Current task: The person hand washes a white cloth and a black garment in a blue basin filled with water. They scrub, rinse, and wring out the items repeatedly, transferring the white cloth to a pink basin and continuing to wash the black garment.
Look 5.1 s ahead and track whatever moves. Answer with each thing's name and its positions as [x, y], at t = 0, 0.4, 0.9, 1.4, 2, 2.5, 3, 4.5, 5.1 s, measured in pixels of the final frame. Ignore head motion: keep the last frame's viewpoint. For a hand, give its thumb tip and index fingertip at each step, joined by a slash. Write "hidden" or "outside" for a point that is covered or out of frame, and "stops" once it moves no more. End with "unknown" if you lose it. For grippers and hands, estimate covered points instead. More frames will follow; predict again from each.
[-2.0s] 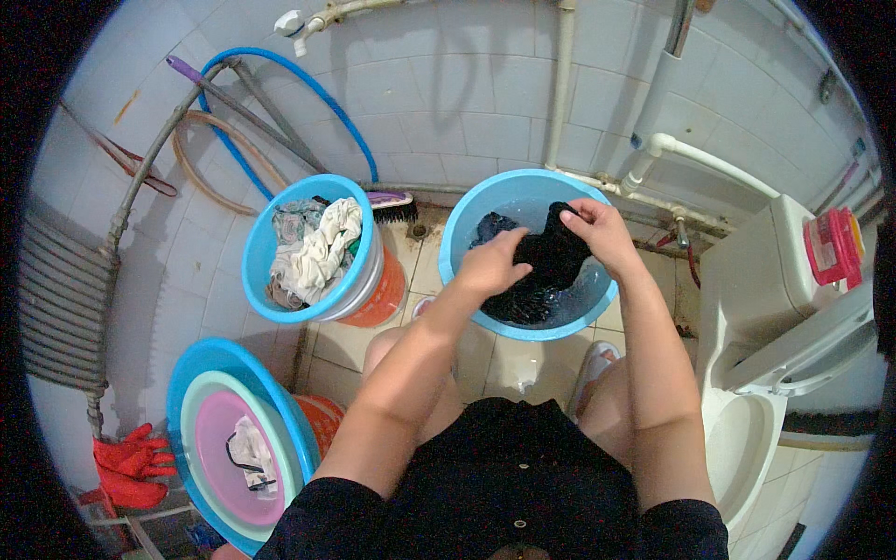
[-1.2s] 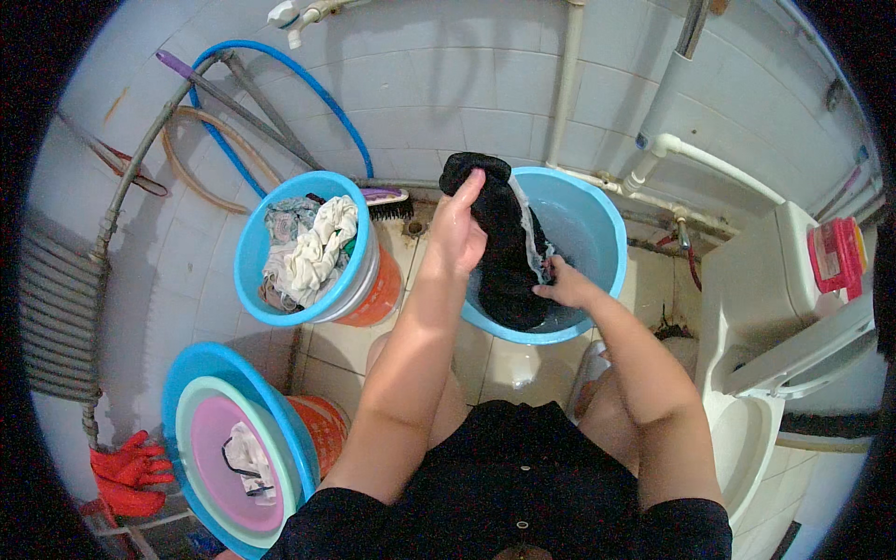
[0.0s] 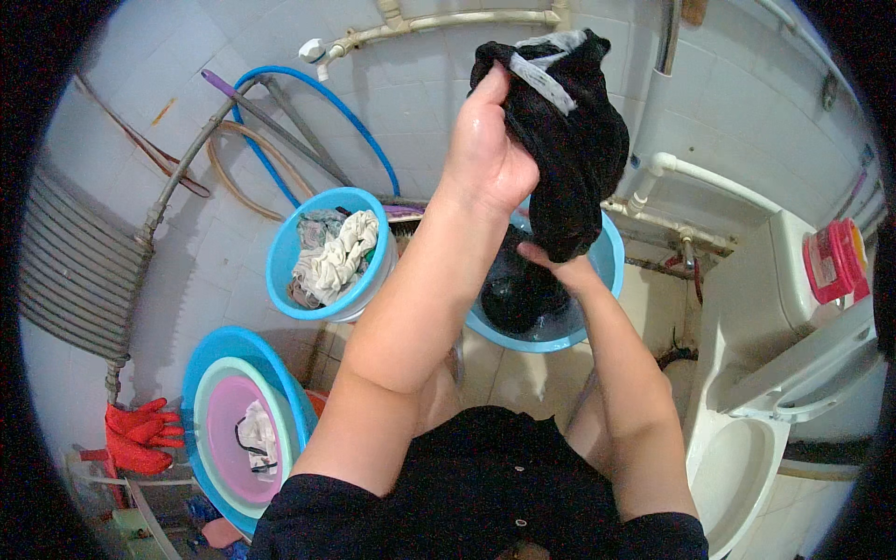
black garment with grey trim: [563, 161] [537, 272] [546, 301] [531, 258] [536, 279] [526, 277] [528, 283] [558, 232] [551, 279]
left hand: [502, 60]/[550, 49] [506, 234]/[492, 229] [520, 277]/[514, 260] [511, 233]/[535, 227] [520, 280]/[513, 249] [499, 232]/[528, 238] [520, 247]/[528, 250] [558, 155]/[557, 129] [554, 304]/[564, 281]
right hand: [523, 253]/[531, 225] [585, 260]/[590, 226] [571, 282]/[564, 269] [495, 296]/[501, 272] [565, 277]/[557, 250] [514, 286]/[521, 276] [540, 232]/[550, 236] [592, 224]/[578, 222] [578, 250]/[572, 235]

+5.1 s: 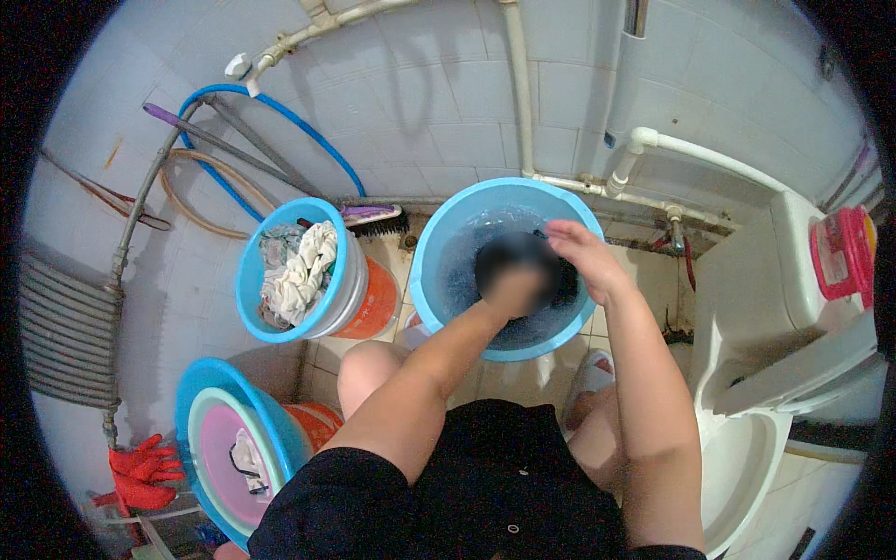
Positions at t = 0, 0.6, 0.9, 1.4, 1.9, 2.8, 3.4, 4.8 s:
black garment with grey trim: [529, 272] [530, 290] [497, 230] [513, 268] [505, 176] [523, 212] [502, 275] [533, 273]
left hand: [534, 299]/[544, 273] [514, 274]/[512, 246] [442, 139]/[449, 99] [485, 226]/[494, 195] [447, 80]/[454, 33] [457, 241]/[479, 256] [458, 234]/[512, 220] [516, 278]/[510, 230]
right hand: [553, 243]/[547, 226] [539, 261]/[536, 227] [538, 239]/[540, 207] [565, 239]/[567, 222] [508, 300]/[540, 221] [547, 154]/[545, 136] [500, 249]/[485, 255] [542, 225]/[530, 226]

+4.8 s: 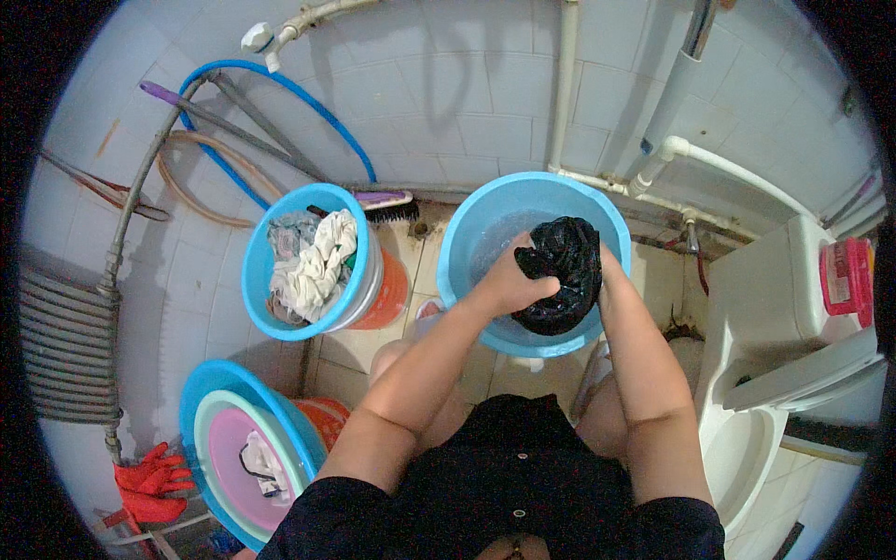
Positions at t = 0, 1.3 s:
black garment with grey trim: [564, 273] [539, 250]
left hand: [556, 281]/[546, 231] [515, 232]/[525, 223]

